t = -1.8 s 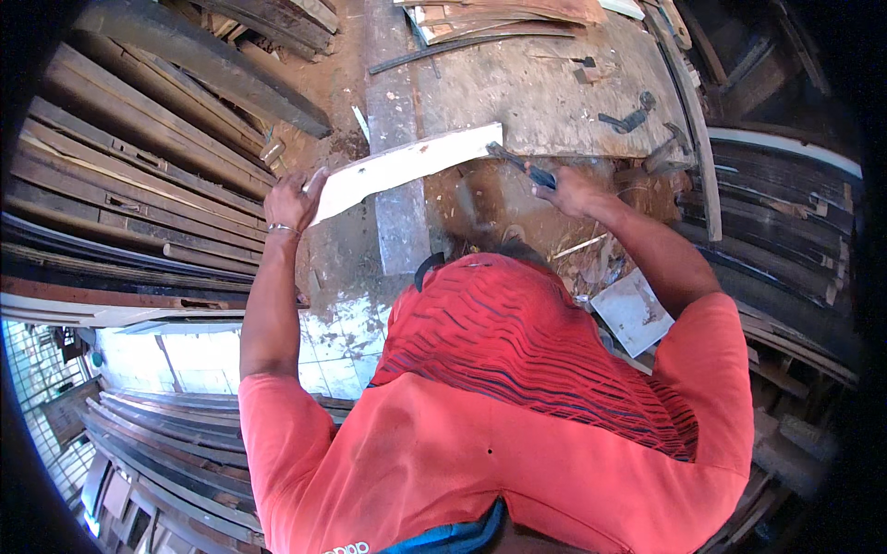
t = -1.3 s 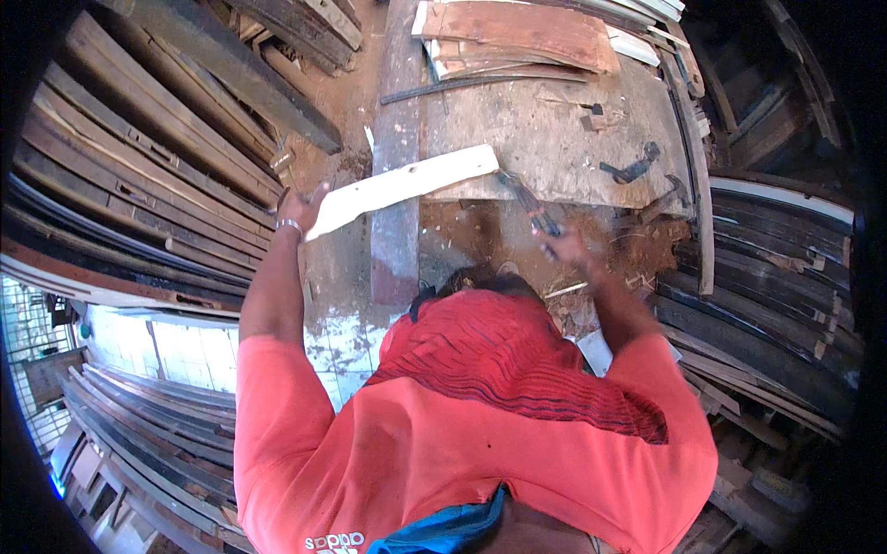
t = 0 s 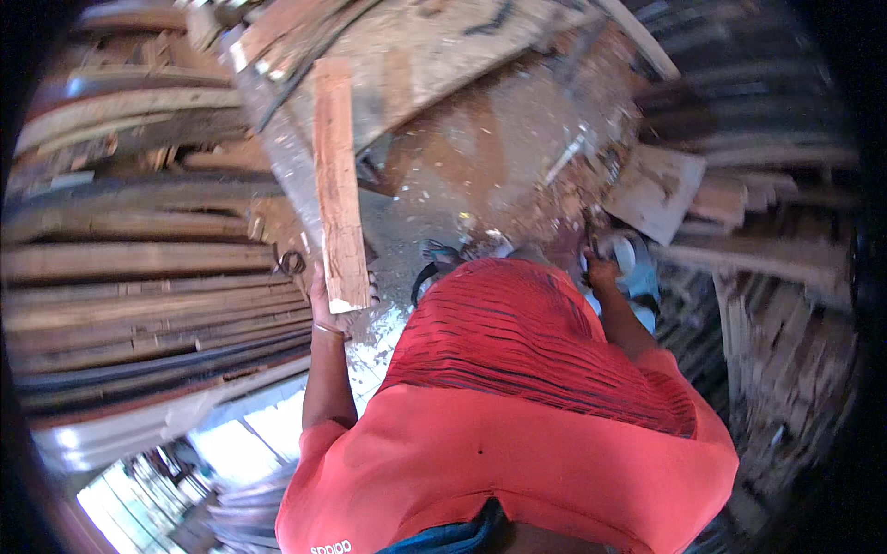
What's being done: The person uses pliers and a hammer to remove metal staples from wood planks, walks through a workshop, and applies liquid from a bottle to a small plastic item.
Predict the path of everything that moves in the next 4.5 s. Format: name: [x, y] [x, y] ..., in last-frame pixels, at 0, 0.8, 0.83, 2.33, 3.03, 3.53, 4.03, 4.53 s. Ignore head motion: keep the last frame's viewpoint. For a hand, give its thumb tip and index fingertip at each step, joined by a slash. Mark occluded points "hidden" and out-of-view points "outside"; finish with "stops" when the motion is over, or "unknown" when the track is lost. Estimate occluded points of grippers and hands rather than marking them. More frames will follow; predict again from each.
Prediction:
narrow white-painted plank: [338, 187] [485, 176] [487, 173] outside outside stops
long black pincer pliers: [590, 238] [649, 276] [650, 274] [508, 14] [462, 14] stops
claw hammer: [551, 21] [551, 21] [551, 21] [551, 21] [551, 21] [551, 21] [559, 25] outside
medium brown board with white back: [281, 26] [281, 26] [281, 26] [281, 26] [298, 4] [293, 13] [284, 122] [336, 142]
left hand: [313, 262]/[364, 258] [457, 247]/[464, 248] [460, 245]/[465, 246] outside outside/[344, 3] [297, 20]/[301, 18] [286, 173]/[291, 169] [307, 173]/[323, 180]
right hand: [580, 251]/[587, 259] [629, 294]/[634, 293] [629, 290]/[633, 290] [527, 50]/[530, 65] [478, 38]/[484, 35] [504, 55]/[514, 55] [547, 37]/[557, 35] [481, 9]/outside

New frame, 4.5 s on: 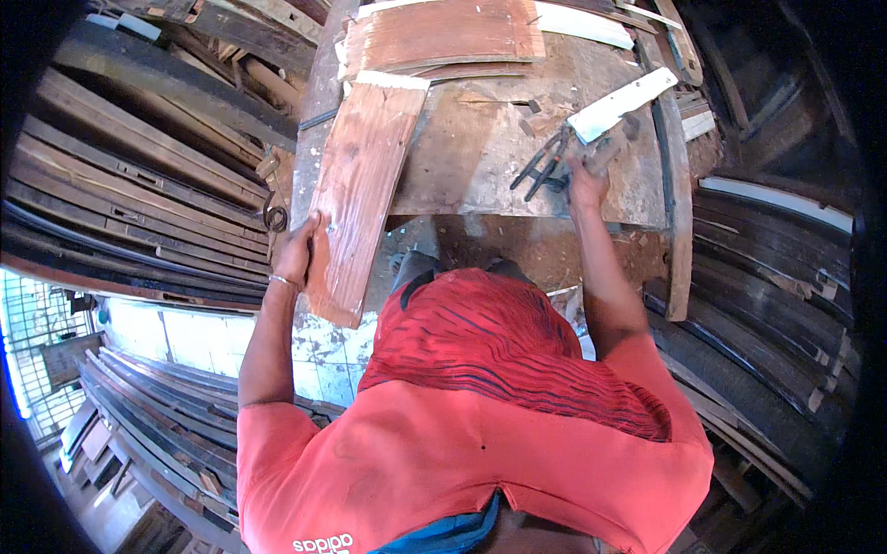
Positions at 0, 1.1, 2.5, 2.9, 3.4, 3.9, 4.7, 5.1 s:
long black pincer pliers: [542, 161] [542, 161] [542, 161] [542, 161] [542, 161] [547, 157] [505, 172] [515, 155]
claw hammer: [607, 150] [511, 172] [509, 180] [552, 185] [547, 186] [611, 178] stops
medium brown board with white back: [358, 194] [370, 187] [429, 165] [427, 169] [429, 165] [412, 155] [418, 114] [432, 114]
left hand: [313, 214]/[325, 219] [317, 178]/[314, 204] [398, 138]/[380, 147] [395, 139]/[376, 148] [388, 141]/[368, 141] [377, 185]/[389, 150] [389, 133]/[361, 119] [389, 136]/[364, 124]
right hand: [570, 155]/[588, 149] [488, 199]/[504, 195] [514, 210]/[519, 213] [523, 213]/[512, 217] [535, 204]/[530, 219] [524, 181]/[549, 172] [509, 202]/[506, 176] [529, 190]/[522, 158]

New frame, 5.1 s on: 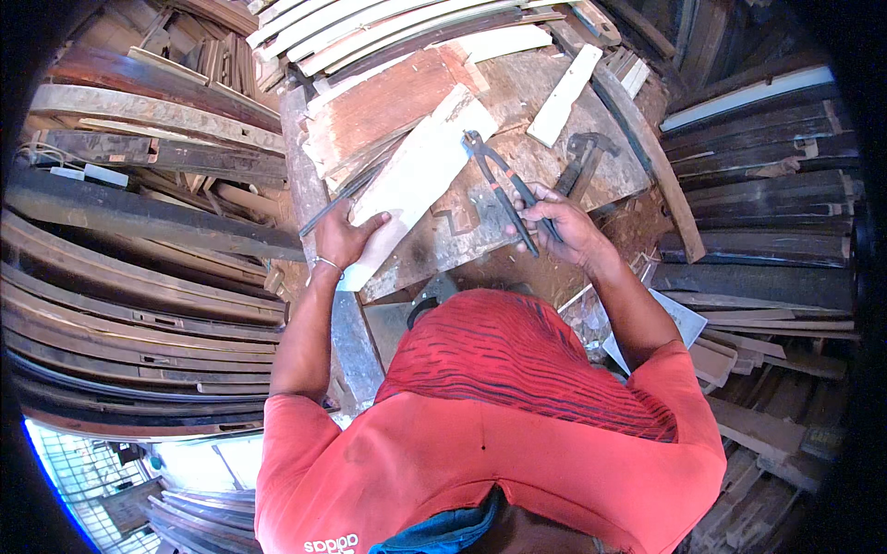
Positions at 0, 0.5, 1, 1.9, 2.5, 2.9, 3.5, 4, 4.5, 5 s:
long black pincer pliers: [502, 187] [454, 177] [461, 154] [606, 406] [611, 392] [616, 304] [563, 186] [511, 169] stops
medium brown board with white back: [413, 181] [416, 175] [420, 165] [462, 170] [507, 154] [577, 73] [556, 100] stops
wide brown board with white back: [388, 100] [388, 100] [388, 100] [388, 100] [388, 100] [388, 100] [398, 96] [385, 94] [390, 193] [410, 220]
left hand: [387, 216]/[359, 214] [396, 203]/[369, 207] [389, 193]/[377, 195] [471, 183]/[467, 181] [513, 157]/[508, 154] [591, 106]/[578, 85] [385, 143]/[392, 152] [381, 97]/[385, 106] [388, 234]/[393, 229] [416, 252]/[428, 249]
right hand: [527, 211]/[508, 186] [442, 211]/[456, 178] [468, 200]/[466, 164] [582, 415]/[587, 417] [594, 396]/[596, 399] [603, 336]/[608, 342] [565, 214]/[569, 205] [570, 253]/[584, 244] [575, 192]/[591, 191] [593, 183]/[599, 189]

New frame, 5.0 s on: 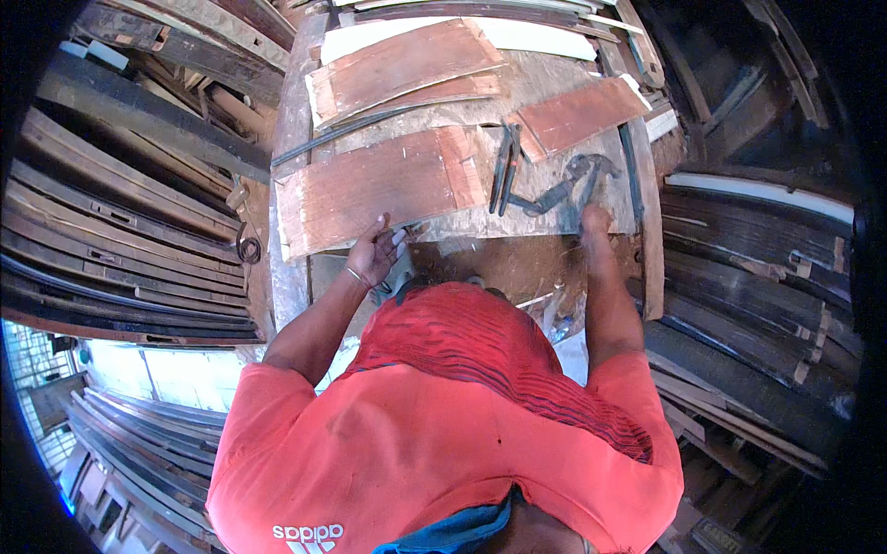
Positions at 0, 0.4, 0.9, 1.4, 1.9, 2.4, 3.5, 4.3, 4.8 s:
claw hammer: [592, 190] [573, 199] [549, 169] [565, 163] [606, 145] [606, 153] [492, 230] [493, 147] [552, 155]
left hand: [379, 216]/[392, 215] [385, 212]/[380, 202] [366, 190]/[348, 169] [369, 190]/[351, 166] [368, 188]/[350, 165] [365, 186]/[348, 164] [364, 185]/[349, 164] [372, 182]/[351, 161] [372, 183]/[351, 159]
right hand: [578, 207]/[582, 214] [576, 208]/[563, 211] [525, 205]/[524, 207] [520, 199]/[531, 194] [549, 171]/[549, 163] [561, 174]/[548, 177] [507, 257]/[513, 244] [518, 166]/[531, 148] [521, 183]/[502, 196]

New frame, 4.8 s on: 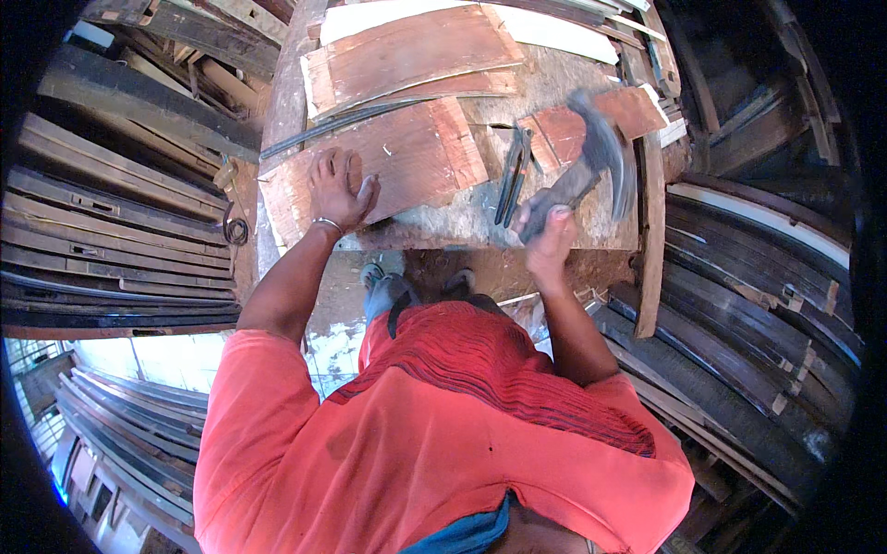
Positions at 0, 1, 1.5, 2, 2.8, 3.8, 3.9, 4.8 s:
claw hammer: [575, 180] [481, 177] [492, 161] [501, 146] [528, 292] [454, 210] [451, 212] [515, 304]
wide brown board with white back: [377, 166] [369, 162] [367, 164] [366, 162] [372, 166] [170, 166] [185, 169] [388, 187]
left hand: [372, 181]/[350, 153] [372, 180]/[358, 152] [373, 185]/[359, 158] [374, 175]/[359, 149] [381, 195]/[397, 203] [140, 213]/[150, 196] [140, 203]/[150, 190] [395, 149]/[374, 131]
right hand: [537, 203]/[513, 211] [510, 202]/[499, 215] [502, 178]/[496, 204] [492, 167]/[489, 191] [514, 307]/[498, 320] [454, 233]/[463, 248] [451, 239]/[459, 253] [494, 327]/[501, 320]

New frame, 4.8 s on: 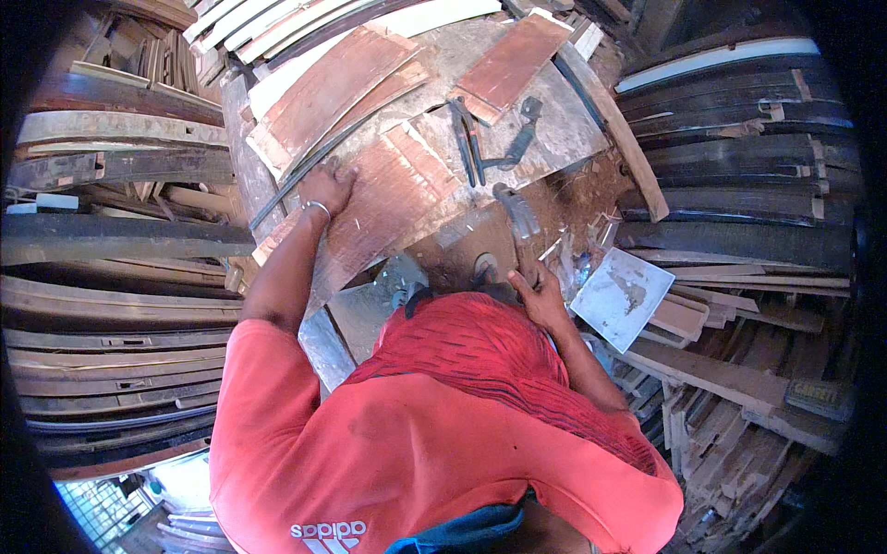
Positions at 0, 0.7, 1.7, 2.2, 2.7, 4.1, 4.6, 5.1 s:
long black pincer pliers: [466, 140] [466, 140] [466, 140] [466, 140] [466, 140] [462, 137] [472, 151] [455, 218]
claw hammer: [523, 242] [506, 219] [487, 192] [469, 176] [396, 166] [422, 152] stops
wide brown board with white back: [367, 208] [340, 221] hidden hidden [325, 236] [329, 227] [305, 193] [335, 204]
left hand: [356, 173]/[332, 169] [341, 178]/[313, 195] unknown
right hand: [515, 271]/[520, 264] [503, 249]/[514, 262] [485, 234]/[476, 246] [470, 214]/[467, 232] [411, 178]/[426, 203] [466, 176]/[474, 149] [481, 173]/[476, 163] [477, 231]/[461, 216]

